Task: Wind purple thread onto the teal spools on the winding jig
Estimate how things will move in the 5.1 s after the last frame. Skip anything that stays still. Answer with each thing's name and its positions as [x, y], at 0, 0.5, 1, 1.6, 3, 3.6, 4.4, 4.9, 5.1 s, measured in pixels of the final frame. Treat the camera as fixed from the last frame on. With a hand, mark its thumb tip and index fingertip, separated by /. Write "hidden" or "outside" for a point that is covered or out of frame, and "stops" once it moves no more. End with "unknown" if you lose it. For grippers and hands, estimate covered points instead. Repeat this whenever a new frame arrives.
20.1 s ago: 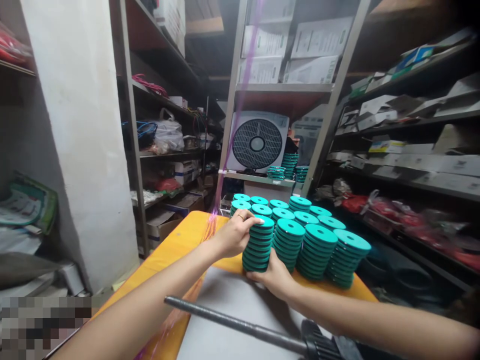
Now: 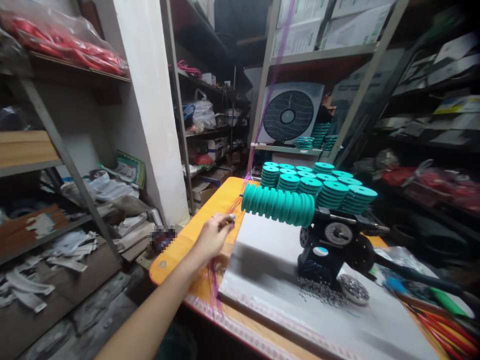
row of empty teal spools: [277, 205] [277, 205] [275, 204] [269, 203] [271, 201] [266, 202] [270, 202] [272, 203] [273, 205]
winding jig crank handle: [363, 226] [363, 226] [390, 227] [389, 226] [388, 261] [414, 272] [375, 227] stops
left hand: [235, 225]/[237, 219] [243, 191]/[242, 190] [245, 193]/[244, 190] [244, 193]/[242, 189] [257, 192]/[246, 182] [249, 186]/[248, 181] [237, 187]/[235, 182] stops

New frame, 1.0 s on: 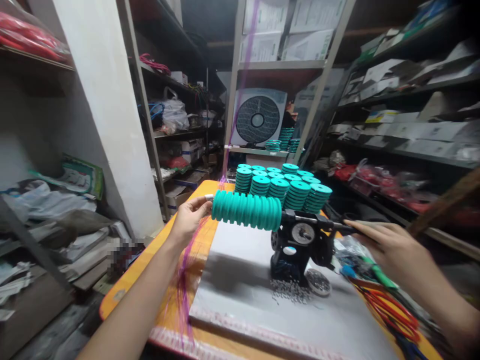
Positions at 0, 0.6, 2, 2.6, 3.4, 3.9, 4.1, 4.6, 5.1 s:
winding jig crank handle: [343, 228] [342, 225] [343, 255] [363, 264] [332, 225] stops
left hand: [214, 202]/[215, 197] [214, 201]/[214, 196] [227, 200]/[216, 190] [219, 193]/[218, 187] [207, 196]/[205, 189] [208, 200]/[203, 193] [208, 199]/[204, 192] [208, 200]/[205, 194] [210, 202]/[211, 197]
right hand: [353, 236]/[344, 222] [340, 236]/[337, 234] [350, 264]/[337, 251] [359, 250]/[348, 259] [336, 298]/[329, 289] [295, 299]/[291, 298] [294, 299]/[292, 298] [291, 292]/[288, 296] [295, 277]/[289, 270]

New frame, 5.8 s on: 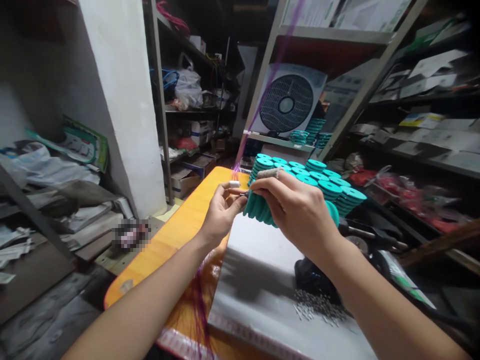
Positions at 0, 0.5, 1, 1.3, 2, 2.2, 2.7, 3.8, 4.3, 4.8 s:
row of empty teal spools: [270, 209] [263, 210] [292, 211] [291, 211] [291, 210] [291, 211] [274, 210] [290, 211] stops
right hand: [262, 189]/[252, 189] [257, 197]/[248, 200] [296, 255]/[285, 256] [303, 315]/[298, 308] [302, 308]/[297, 308] [310, 301]/[301, 301] [271, 191]/[262, 188] [286, 264]/[275, 252] [289, 287]/[279, 284] [287, 296]/[281, 291]

